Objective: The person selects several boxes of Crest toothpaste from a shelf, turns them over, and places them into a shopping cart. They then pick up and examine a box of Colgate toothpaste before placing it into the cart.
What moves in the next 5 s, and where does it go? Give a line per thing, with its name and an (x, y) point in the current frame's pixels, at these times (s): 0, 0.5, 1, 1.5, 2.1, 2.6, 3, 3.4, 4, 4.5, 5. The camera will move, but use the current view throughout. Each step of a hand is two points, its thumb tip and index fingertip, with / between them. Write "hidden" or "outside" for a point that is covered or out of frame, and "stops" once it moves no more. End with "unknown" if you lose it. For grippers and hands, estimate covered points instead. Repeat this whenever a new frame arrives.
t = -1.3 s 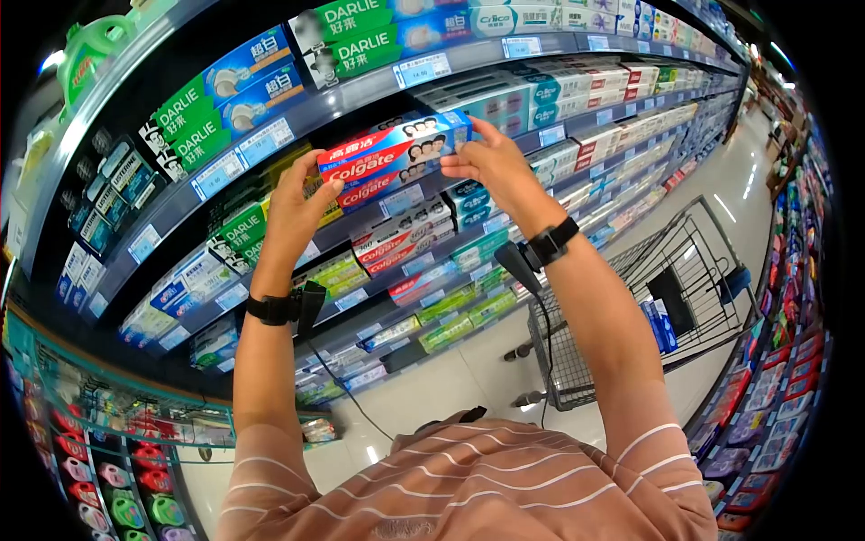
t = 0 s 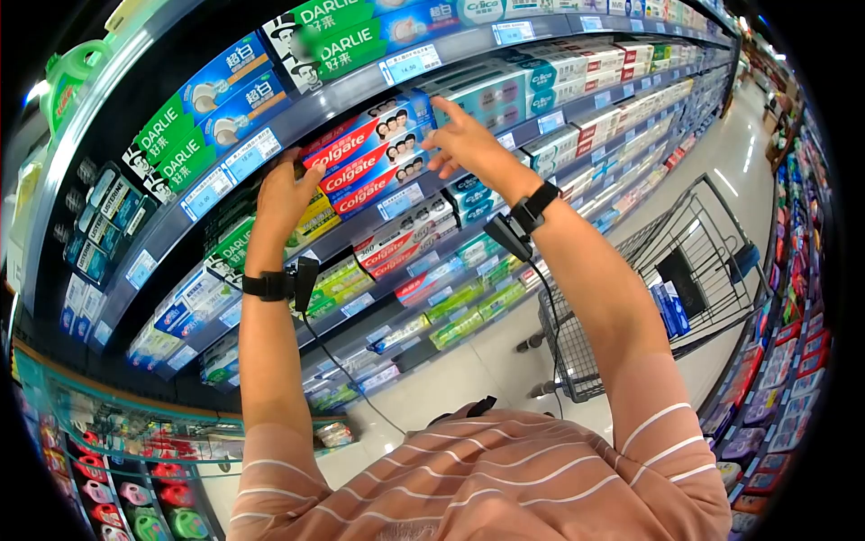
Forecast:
metal shopping cart: (649, 291) (649, 291) (646, 293) (647, 294) (653, 291) (656, 292) (654, 304) (634, 327) stops
left hand: (319, 166)/(297, 151) (323, 220)/(304, 199) (487, 388)/(475, 370) (483, 388)/(469, 375) (455, 349)/(445, 338) (411, 304)/(405, 298) (437, 334)/(424, 321) (417, 290)/(393, 282) (423, 298)/(399, 272) (419, 298)/(395, 274) (418, 298)/(393, 279)
right hand: (431, 136)/(437, 107) (500, 281)/(493, 266) (553, 357)/(561, 335) (568, 390)/(570, 377) (581, 386)/(582, 371) (587, 381)/(590, 371) (578, 365)/(584, 347) (539, 377)/(544, 358) (528, 383)/(531, 368) (521, 384)/(523, 371) (515, 392)/(518, 382)

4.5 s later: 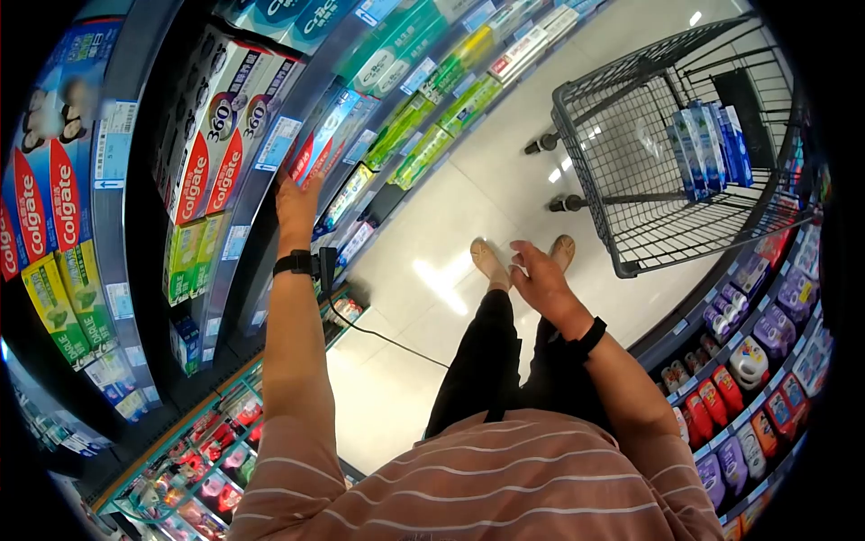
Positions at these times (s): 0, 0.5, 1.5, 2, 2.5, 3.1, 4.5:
left hand: (322, 173)/(278, 155) (322, 174)/(278, 164) (317, 176)/(278, 163) (262, 167)/(250, 163) (249, 169)/(244, 168) (243, 168)/(238, 168) (308, 240)/(322, 224)
right hand: (513, 271)/(514, 247) (506, 288)/(508, 269) (468, 258)/(471, 239) (390, 208)/(394, 189) (332, 159)/(351, 144) (323, 155)/(347, 139) (358, 182)/(362, 177)

